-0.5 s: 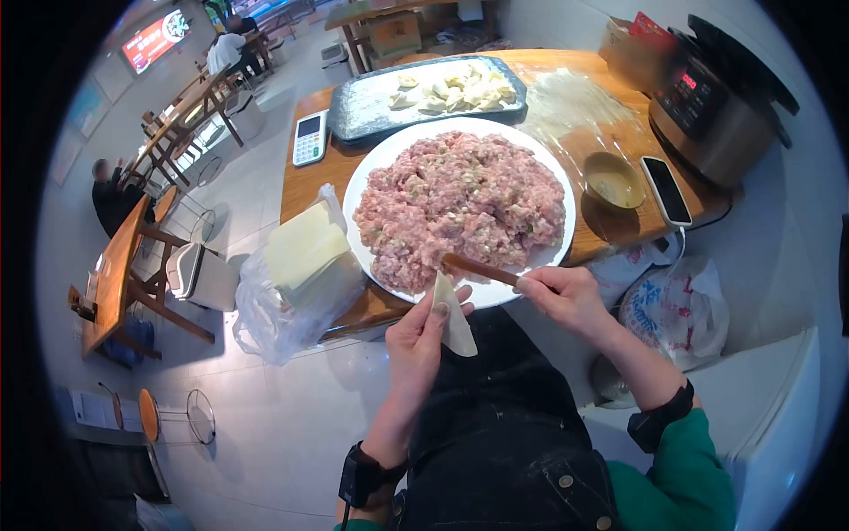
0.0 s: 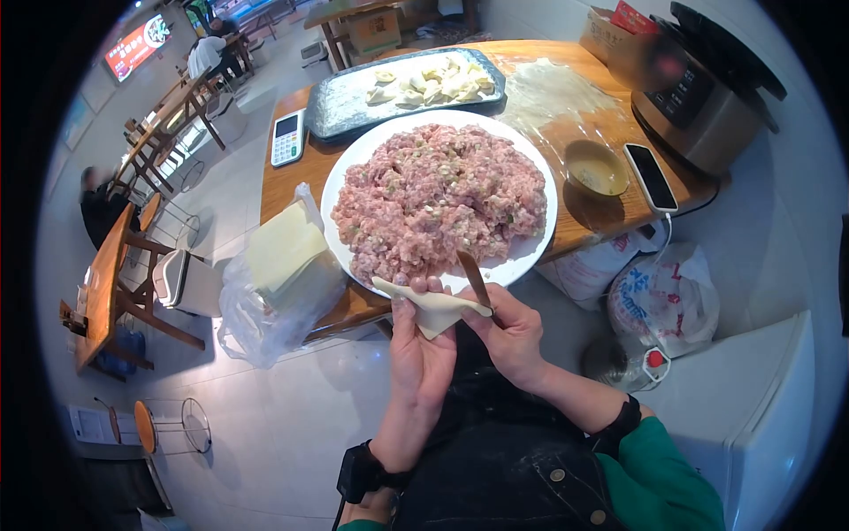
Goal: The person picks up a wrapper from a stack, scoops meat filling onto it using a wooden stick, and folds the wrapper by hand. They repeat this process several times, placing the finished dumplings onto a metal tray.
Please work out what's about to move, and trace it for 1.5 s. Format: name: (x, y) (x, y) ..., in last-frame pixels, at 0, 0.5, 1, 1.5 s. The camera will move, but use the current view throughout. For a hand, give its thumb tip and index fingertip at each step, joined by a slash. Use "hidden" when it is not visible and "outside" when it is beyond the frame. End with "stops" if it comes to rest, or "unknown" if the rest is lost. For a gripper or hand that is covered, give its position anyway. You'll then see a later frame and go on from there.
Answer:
wooden filling stick: (476, 283) (444, 325) (513, 61) (502, 238)
left hand: (399, 303)/(401, 280) (460, 316)/(466, 285) (370, 294)/(372, 268) (287, 263)/(285, 257)
right hand: (463, 311)/(459, 293) (491, 300)/(478, 287) (518, 96)/(514, 108) (535, 263)/(519, 246)

